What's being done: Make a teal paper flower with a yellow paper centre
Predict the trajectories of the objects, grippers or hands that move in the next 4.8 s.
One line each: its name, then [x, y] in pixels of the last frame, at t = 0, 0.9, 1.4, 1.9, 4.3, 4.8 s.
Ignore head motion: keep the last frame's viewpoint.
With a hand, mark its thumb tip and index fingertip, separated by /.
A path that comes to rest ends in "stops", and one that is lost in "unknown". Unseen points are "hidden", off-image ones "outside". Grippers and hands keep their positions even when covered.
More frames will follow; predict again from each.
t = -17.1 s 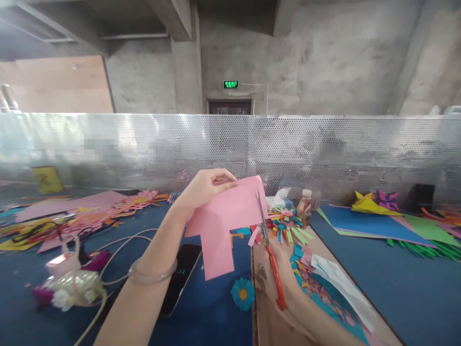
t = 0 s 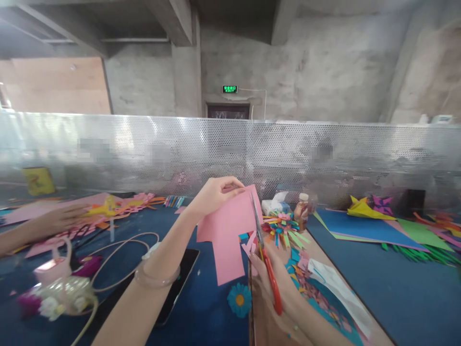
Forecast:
pink paper sheet: [226, 226] [227, 225] [227, 231] [226, 228] [223, 216] [222, 216]
left hand: [243, 189]/[245, 190] [244, 190]/[245, 189] [249, 195]/[247, 193] [244, 194]/[243, 194] [230, 180]/[229, 179] [230, 180]/[229, 180]

